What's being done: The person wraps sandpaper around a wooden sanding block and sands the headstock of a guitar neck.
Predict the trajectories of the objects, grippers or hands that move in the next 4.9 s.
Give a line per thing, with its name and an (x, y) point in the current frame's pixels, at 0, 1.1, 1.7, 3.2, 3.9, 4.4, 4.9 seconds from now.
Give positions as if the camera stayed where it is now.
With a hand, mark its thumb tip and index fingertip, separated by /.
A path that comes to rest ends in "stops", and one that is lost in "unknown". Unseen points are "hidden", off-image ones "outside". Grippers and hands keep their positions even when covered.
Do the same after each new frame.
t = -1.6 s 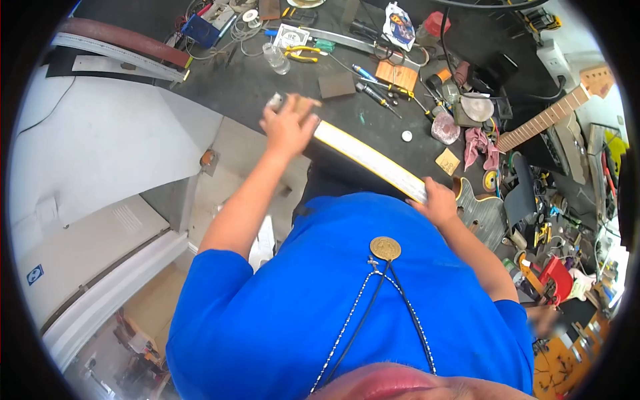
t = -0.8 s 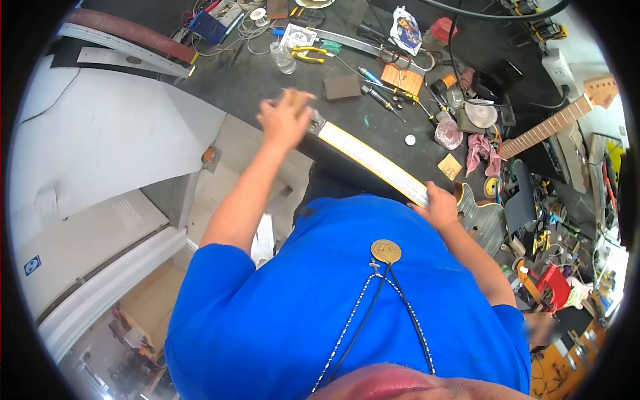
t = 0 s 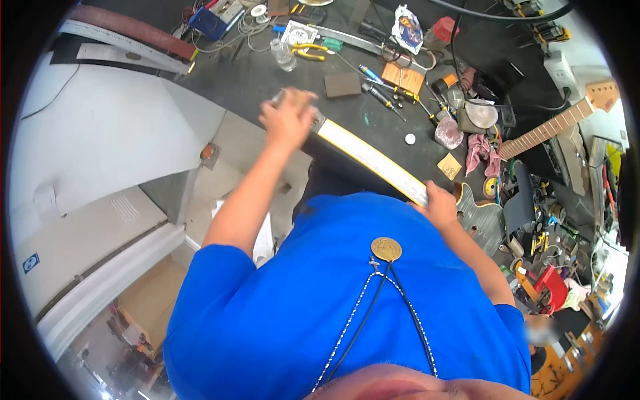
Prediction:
wooden sanding block with sandpaper: (295, 104) (298, 108) (290, 112) (235, 131) (296, 100) (298, 117) (298, 117)
guitar with masking-taped fretboard: (387, 169) (387, 168) (391, 166) (391, 164) (388, 167) (400, 181) (400, 181)
left hand: (311, 111)/(306, 96) (307, 114)/(303, 100) (303, 114)/(297, 103) (208, 126)/(233, 103) (310, 112)/(295, 90) (273, 96)/(277, 81) (261, 112)/(267, 89)
right hand: (410, 207)/(426, 191) (408, 204)/(426, 189) (410, 204)/(427, 186) (411, 202)/(427, 183) (412, 208)/(426, 186) (390, 205)/(413, 200) (289, 205)/(294, 204)

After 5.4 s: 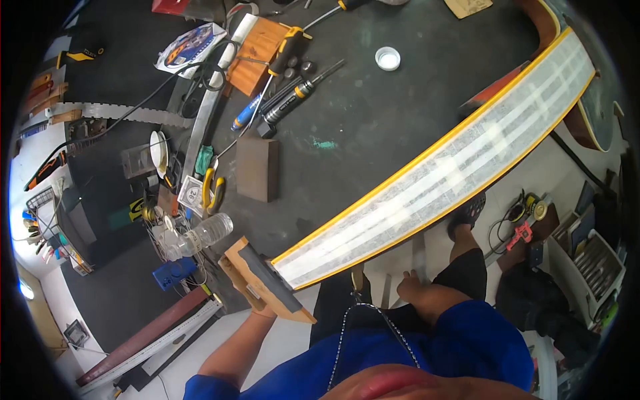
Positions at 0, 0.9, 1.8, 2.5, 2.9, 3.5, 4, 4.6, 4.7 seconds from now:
wooden sanding block with sandpaper: (266, 282) (266, 282) (266, 282) (266, 282) (266, 282) (273, 284) (265, 256) (270, 254) (270, 253)
left hand: (278, 277)/(264, 257) (270, 283)/(251, 269) (237, 285)/(229, 290) (238, 282)/(227, 285) (236, 278)/(230, 283) (247, 310)/(244, 328) (244, 284)/(236, 281) (236, 281)/(229, 276) (230, 275)/(223, 265)
right hand: (404, 295)/(405, 292) (394, 233)/(398, 221) (464, 345)/(471, 340) (445, 323)/(453, 326) (392, 309)/(405, 305) (319, 353)/(293, 361) (277, 315)/(242, 310) (276, 306)/(249, 297) (278, 307)/(250, 297)

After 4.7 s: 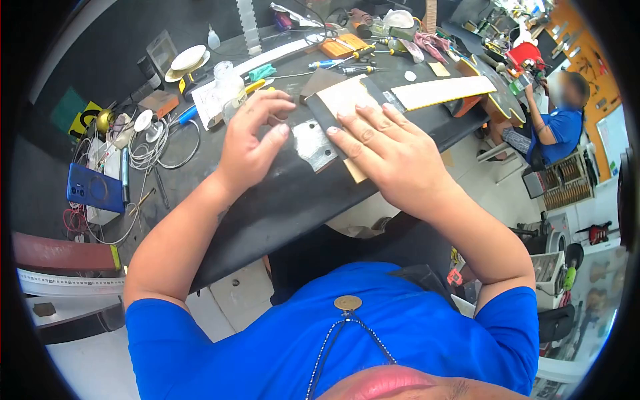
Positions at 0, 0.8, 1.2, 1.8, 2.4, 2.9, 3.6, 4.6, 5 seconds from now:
wooden sanding block with sandpaper: (350, 120) (328, 143) (349, 124) (342, 133) (321, 140) (355, 113) (354, 110) (342, 116) (345, 112)
left hand: (285, 130)/(292, 110) (265, 145)/(273, 148) (268, 148)/(273, 149) (291, 161)/(317, 135) (304, 176)/(313, 131) (307, 173)/(318, 130) (306, 158)/(318, 132) (308, 160)/(311, 124) (305, 159)/(308, 119)
right hand: (362, 159)/(339, 130) (338, 188)/(314, 158) (347, 166)/(328, 136) (347, 178)/(322, 149) (333, 181)/(320, 149) (357, 147)/(353, 119) (358, 142)/(342, 108) (343, 156)/(336, 121) (352, 153)/(341, 111)

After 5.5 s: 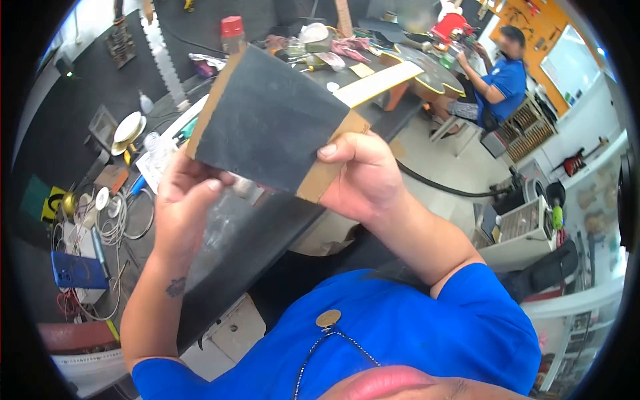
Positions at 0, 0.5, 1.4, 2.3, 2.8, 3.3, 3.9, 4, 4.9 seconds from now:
wooden sanding block with sandpaper: (272, 122) (197, 192) (260, 147) (265, 165) (262, 169) (294, 136) (273, 165) (275, 166) (278, 169)
guitar with masking-taped fretboard: (390, 77) (390, 77) (401, 84) (385, 81) (380, 84) (379, 85) (389, 85) stops
left hand: (216, 186)/(214, 145) (175, 254)/(207, 127) (258, 178)/(247, 136) (275, 205)/(265, 160) (278, 214)/(260, 167) (306, 169)/(303, 122) (285, 197)/(280, 149) (286, 197)/(281, 149) (288, 201)/(284, 152)
right hand: (330, 154)/(286, 110) (252, 223)/(185, 222) (411, 85)/(360, 81) (383, 79)/(331, 80) (380, 80)/(341, 82) (376, 82)/(337, 83) (376, 85)/(348, 87) (374, 85)/(349, 88) (381, 86)/(368, 88)

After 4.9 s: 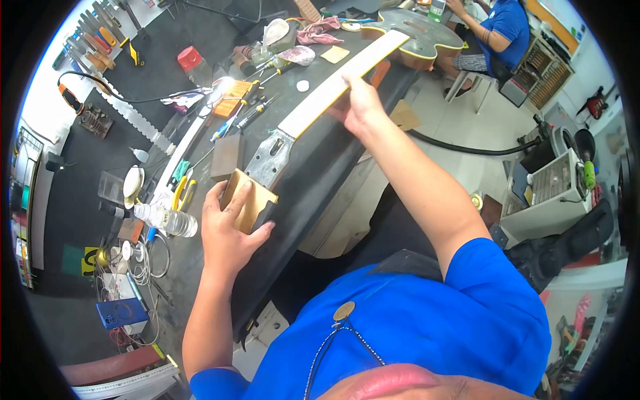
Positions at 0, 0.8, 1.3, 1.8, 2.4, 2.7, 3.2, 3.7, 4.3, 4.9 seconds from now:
wooden sanding block with sandpaper: (247, 202) (247, 204) (222, 221) (206, 241) (227, 200) (232, 199) (224, 219) (226, 237) (224, 245) (171, 296)
guitar with masking-taped fretboard: (357, 68) (359, 68) (347, 72) (334, 81) (344, 77) (336, 80) (331, 96) (331, 102) (330, 114) (330, 105)
reddish-orange neck support block: (379, 73) (379, 75) (373, 76) (366, 82) (362, 90) (360, 93) (356, 100) (356, 100) hidden hidden
left hand: (266, 228)/(248, 186) (267, 226)/(247, 185) (247, 244)/(219, 200) (232, 267)/(201, 222) (244, 233)/(216, 176) (238, 229)/(219, 173) (234, 248)/(209, 189) (239, 266)/(209, 210) (237, 271)/(209, 219) (184, 306)/(168, 261)
right hand: (342, 75)/(332, 79) (373, 73)/(379, 71) (364, 86)/(387, 60) (352, 101)/(386, 55) (345, 81)/(359, 57) (346, 85)/(377, 52) (338, 101)/(377, 65) (341, 97)/(377, 65) (337, 99)/(378, 56) (331, 103)/(379, 69)

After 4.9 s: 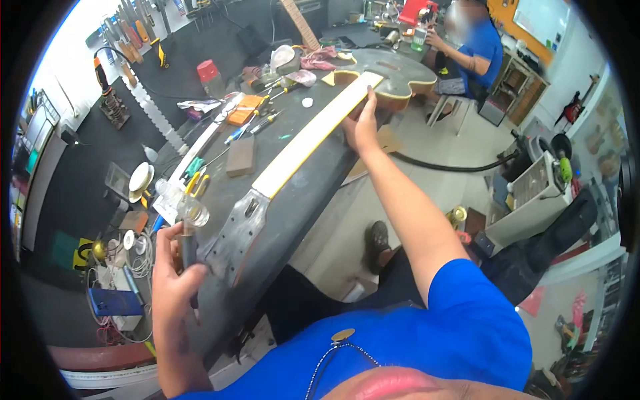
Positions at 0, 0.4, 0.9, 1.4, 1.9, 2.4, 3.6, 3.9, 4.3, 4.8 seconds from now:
wooden sanding block with sandpaper: (188, 262) (188, 280) (187, 285) (211, 250) (235, 240) (226, 260) (232, 245) (224, 259) (229, 251) (219, 273)
guitar with masking-taped fretboard: (332, 117) (342, 108) (329, 120) (331, 116) (324, 122) (320, 124) (321, 128) (318, 130) (312, 136) (307, 142)
reddish-orange neck support block: hidden (355, 123) (315, 162) (309, 168) stops
left hand: (202, 269)/(189, 229) (157, 269)/(184, 245) (161, 275)/(182, 243) (233, 272)/(198, 227) (256, 262)/(231, 228) (243, 286)/(225, 250) (248, 270)/(230, 233) (242, 284)/(225, 248) (242, 280)/(225, 244) (236, 294)/(220, 259)
right hand: (334, 113)/(372, 87) (341, 107)/(362, 98) (293, 157)/(333, 128) (353, 101)/(338, 105) (341, 100)/(318, 103) (349, 98)/(322, 98) (293, 159)/(306, 131) (293, 158)/(306, 129) (289, 161)/(303, 133) (294, 155)/(308, 130)

